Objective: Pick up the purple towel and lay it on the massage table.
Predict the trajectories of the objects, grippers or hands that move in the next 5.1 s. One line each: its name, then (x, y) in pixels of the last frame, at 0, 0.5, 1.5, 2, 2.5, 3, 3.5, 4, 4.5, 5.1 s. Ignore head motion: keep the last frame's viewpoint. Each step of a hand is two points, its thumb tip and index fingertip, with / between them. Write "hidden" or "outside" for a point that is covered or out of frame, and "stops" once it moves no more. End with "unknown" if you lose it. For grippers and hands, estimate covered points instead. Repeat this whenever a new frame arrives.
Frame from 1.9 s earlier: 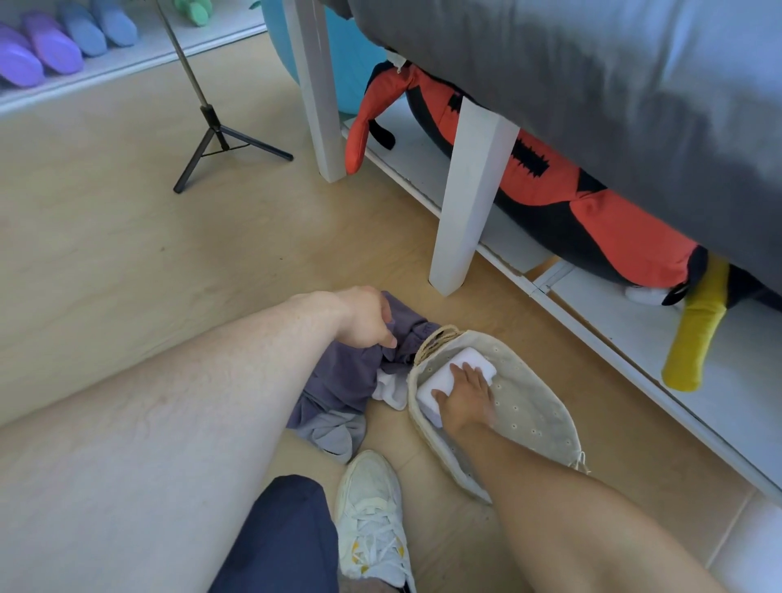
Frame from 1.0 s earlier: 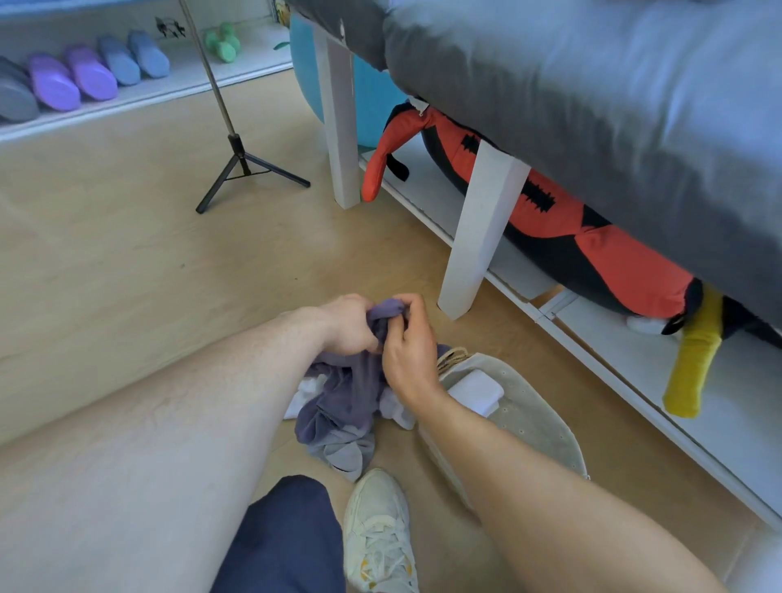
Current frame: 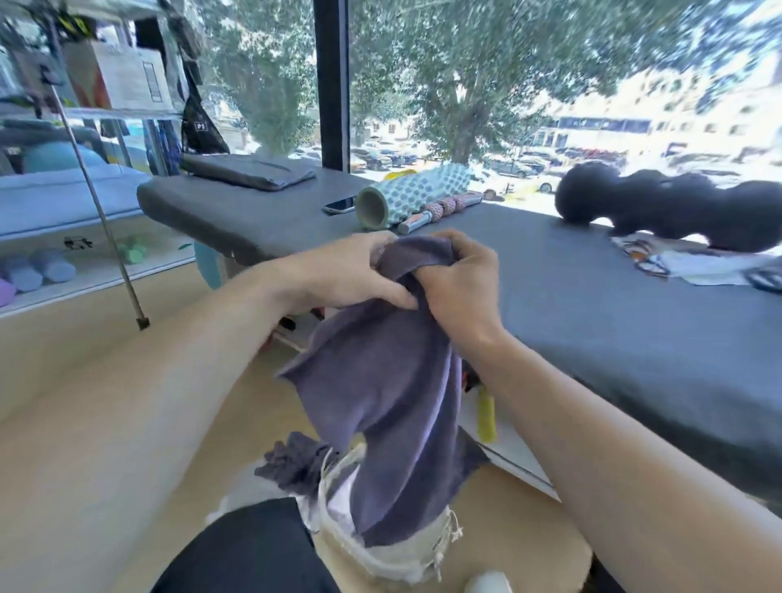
purple towel: (393, 391) (531, 398) (599, 377) (575, 366) (574, 363) (567, 354) (546, 353) (568, 353) (581, 352) (595, 360)
left hand: (412, 308)/(419, 262) (560, 247)/(546, 286) (433, 247)/(430, 253) (465, 273)/(437, 246) (493, 266)/(457, 258) (495, 240)/(475, 224) (479, 269)/(474, 261) (489, 268)/(469, 257) (412, 271)/(406, 266) (507, 266)/(471, 256)
right hand: (423, 275)/(409, 257) (526, 315)/(525, 313) (750, 316)/(764, 329) (719, 305)/(704, 310) (676, 275)/(656, 264) (565, 291)/(579, 274) (569, 292)/(580, 275) (755, 321)/(751, 310) (773, 330)/(780, 319) (768, 332)/outside

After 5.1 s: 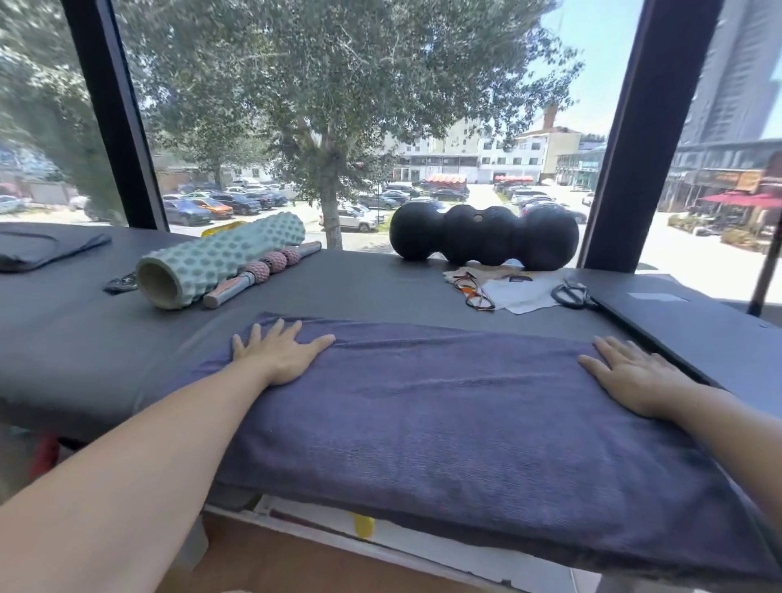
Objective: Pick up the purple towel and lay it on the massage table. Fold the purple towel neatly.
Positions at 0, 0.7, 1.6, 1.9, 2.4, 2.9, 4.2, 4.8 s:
purple towel: (446, 422) (396, 413) (430, 431) (426, 424) (346, 434) (348, 433) (396, 478) (421, 455)
left hand: (332, 334)/(297, 323) (731, 581)/(719, 489) (678, 391)/(678, 448) (342, 402)/(319, 456) (227, 434)/(203, 482) (193, 449)/(196, 474) (236, 387)/(243, 378) (290, 357)/(298, 334)
right hand: (582, 356)/(598, 339) (615, 347)/(620, 338) (584, 238)/(583, 238) (418, 238)/(419, 241) (323, 277)/(332, 282) (309, 318)/(318, 312) (461, 361)/(463, 352) (497, 333)/(509, 348)

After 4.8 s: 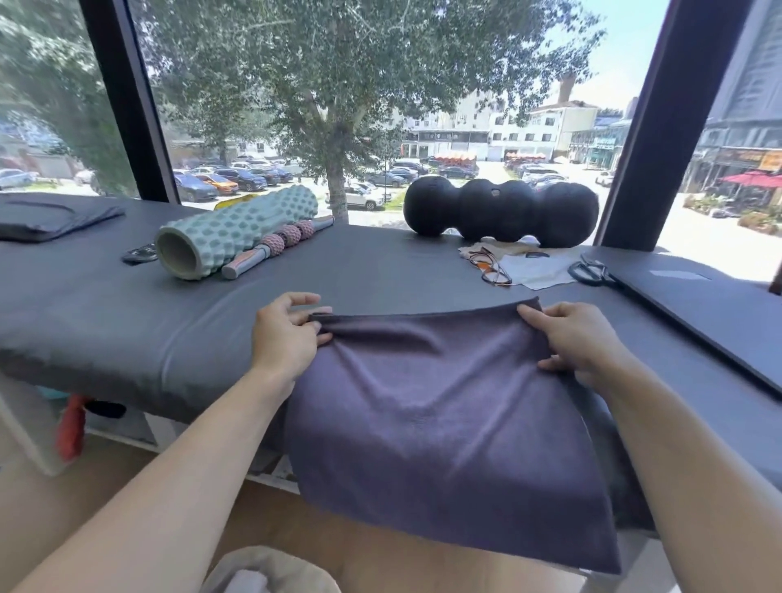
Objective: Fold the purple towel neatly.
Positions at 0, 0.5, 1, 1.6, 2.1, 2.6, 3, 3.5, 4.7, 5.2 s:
purple towel: (440, 422) (456, 431) (451, 434) (451, 448) (440, 413) (425, 418) (433, 395) (430, 389) (422, 367) (448, 355)
left hand: (312, 326)/(319, 304) (388, 322)/(386, 304) (388, 341)/(379, 300) (420, 415)/(416, 393) (386, 509)/(437, 444) (391, 511)/(425, 435) (295, 378)/(315, 382) (315, 354)/(320, 371) (338, 329)/(307, 354) (328, 310)/(333, 293)
right hand: (517, 306)/(528, 321) (506, 305)/(531, 293) (451, 350)/(458, 323) (454, 361)/(454, 353) (485, 544)/(469, 472) (543, 438)/(526, 413) (546, 312)/(561, 326) (519, 340)/(522, 359) (488, 336)/(535, 353) (542, 299)/(560, 331)

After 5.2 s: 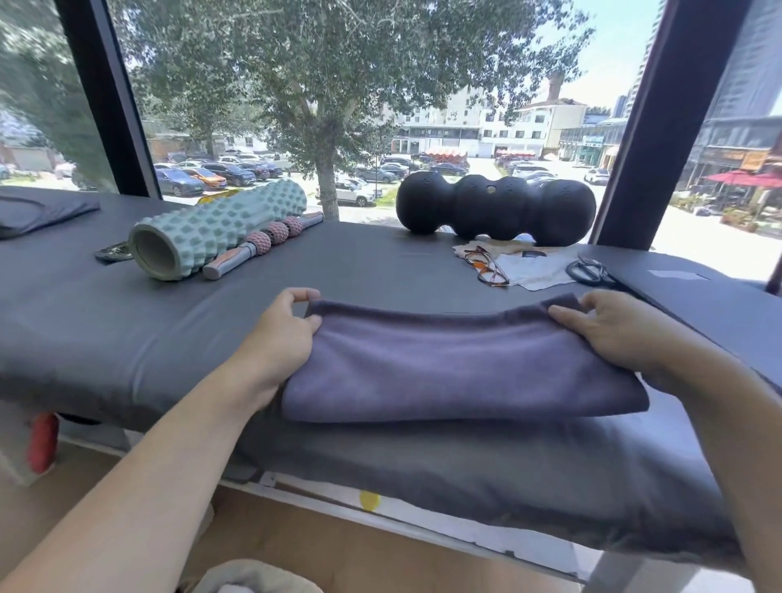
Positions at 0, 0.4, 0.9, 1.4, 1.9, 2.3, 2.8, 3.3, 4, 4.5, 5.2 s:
purple towel: (446, 364) (458, 388) (447, 386) (468, 387) (508, 382) (458, 388) (437, 398) (422, 385) (438, 392) (453, 377) (428, 363)
left hand: (317, 315)/(322, 297) (383, 317)/(392, 298) (374, 346)/(353, 312) (423, 374)/(416, 336) (443, 389)/(429, 345) (394, 316)/(414, 327) (379, 322)/(390, 311) (391, 344)/(398, 307) (410, 360)/(398, 325) (404, 360)/(393, 327) (397, 336)/(402, 328)
right hand: (544, 303)/(563, 336) (520, 311)/(518, 296) (520, 347)/(526, 326) (521, 364)/(565, 374) (599, 309)/(604, 313) (437, 300)/(447, 266) (395, 318)/(395, 297) (403, 368)/(418, 326) (440, 354)/(454, 322) (468, 393)/(510, 393) (463, 323)/(448, 315)

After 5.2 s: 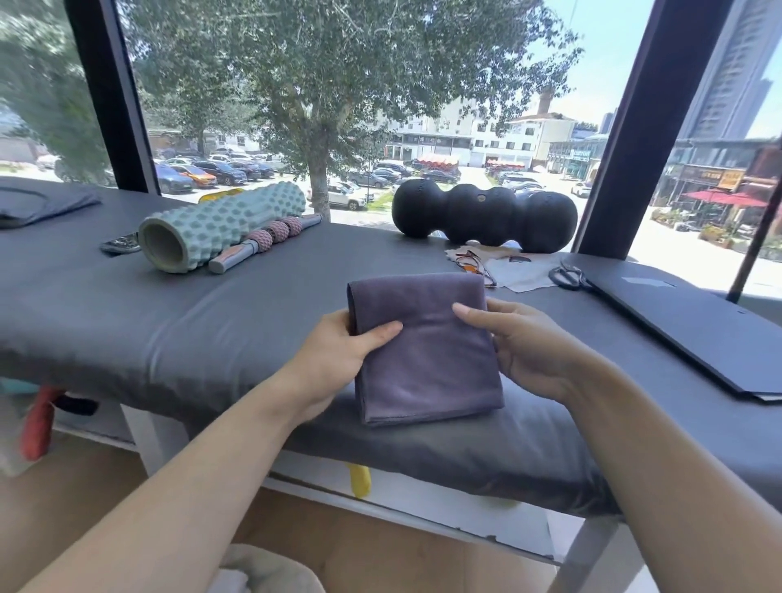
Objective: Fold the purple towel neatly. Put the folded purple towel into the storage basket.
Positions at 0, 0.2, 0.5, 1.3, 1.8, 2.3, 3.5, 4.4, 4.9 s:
purple towel: (425, 348) (413, 350) (415, 345) (429, 369) (417, 372) (425, 367) (250, 480) outside outside
left hand: (397, 325)/(402, 318) (383, 324)/(391, 313) (369, 353)/(374, 316) (404, 338)/(406, 349) (389, 351)/(396, 334) (393, 345)/(380, 312) (228, 417)/(228, 417) (133, 559)/(126, 537) (145, 557)/(146, 556)
right hand: (456, 314)/(443, 309) (445, 344)/(434, 326) (454, 349)/(445, 325) (488, 326)/(477, 346) (436, 347)/(436, 325) (456, 338)/(477, 373) (236, 440)/(259, 415) (223, 590)/(237, 568) outside

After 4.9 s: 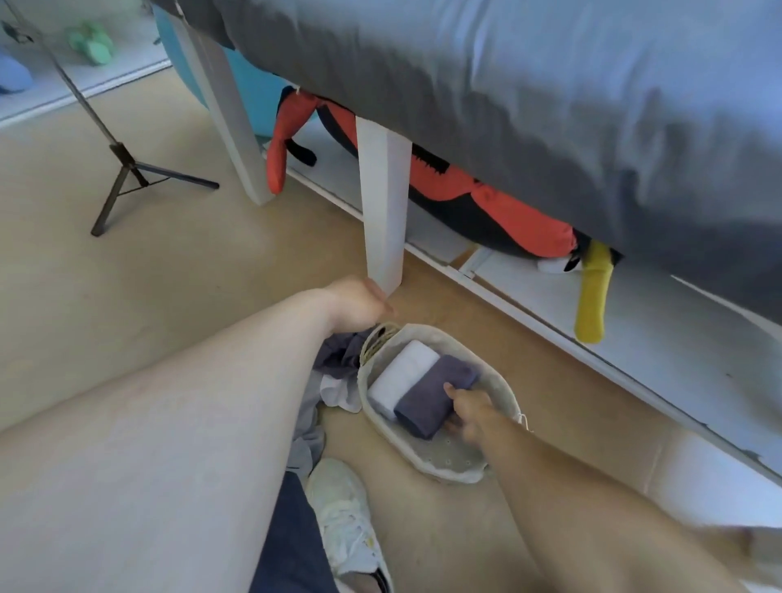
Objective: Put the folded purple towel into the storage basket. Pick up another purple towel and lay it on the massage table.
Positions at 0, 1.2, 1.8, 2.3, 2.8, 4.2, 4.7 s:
purple towel: (342, 351) (342, 351) (342, 351) (342, 351) (326, 336) (369, 324) (507, 454)
left hand: (391, 312)/(386, 311) (387, 317)/(378, 313) (371, 316)/(362, 309) (362, 316)/(356, 310) (299, 330)/(294, 325) (373, 192)/(395, 191) (650, 244)/(628, 240)
right hand: (442, 383)/(445, 399) (397, 422)/(422, 378) (429, 409)/(436, 406) (427, 394)/(425, 387) (324, 391)/(337, 362) (362, 262)/(364, 262) (657, 224)/(717, 192)

